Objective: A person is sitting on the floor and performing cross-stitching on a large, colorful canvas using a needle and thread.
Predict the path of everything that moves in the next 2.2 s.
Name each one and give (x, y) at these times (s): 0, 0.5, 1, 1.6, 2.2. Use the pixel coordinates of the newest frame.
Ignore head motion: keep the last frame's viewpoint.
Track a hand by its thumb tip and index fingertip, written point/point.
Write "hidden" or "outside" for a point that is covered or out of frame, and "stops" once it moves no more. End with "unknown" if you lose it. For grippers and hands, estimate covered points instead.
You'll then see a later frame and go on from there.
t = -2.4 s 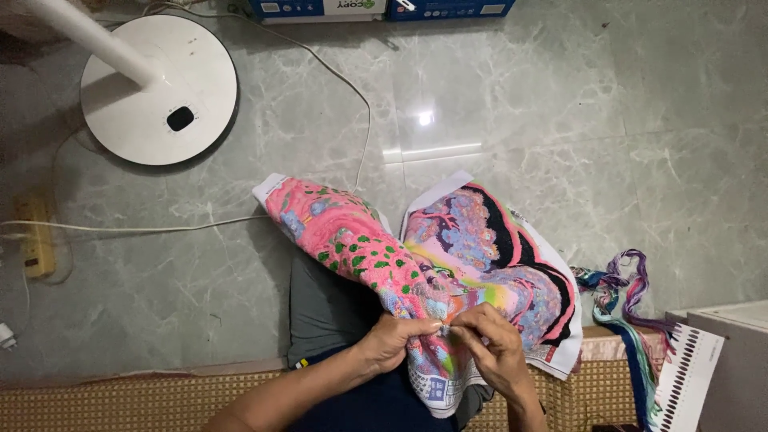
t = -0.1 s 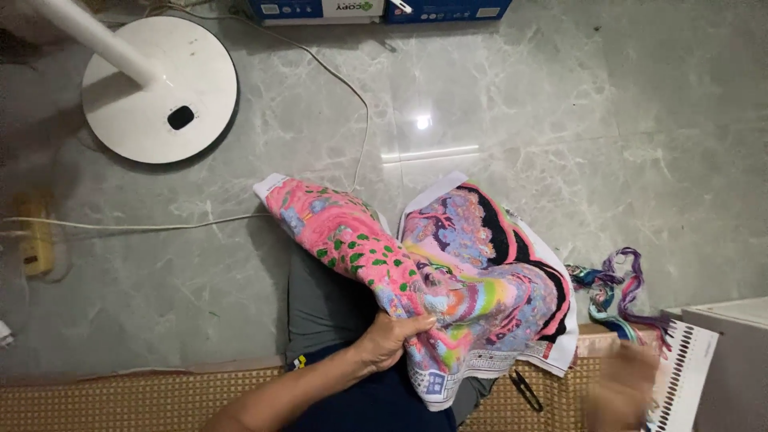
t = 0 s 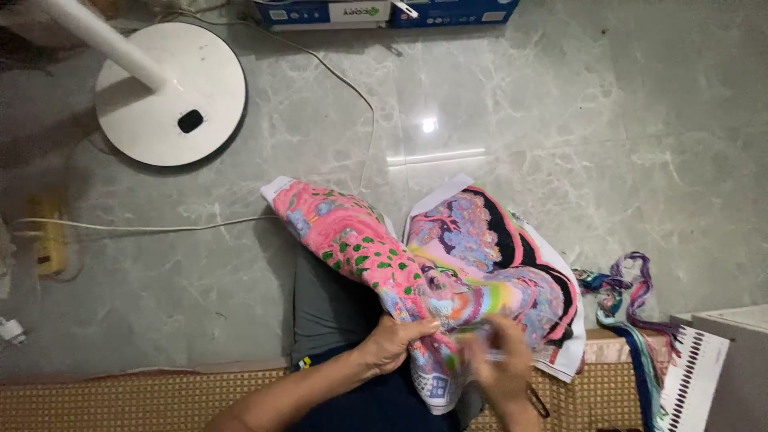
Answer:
sewing needle with thread: hidden (460, 337) (450, 321) stops
right hand: (484, 340)/(499, 315) (472, 343)/(467, 333) (453, 343)/(457, 321) stops

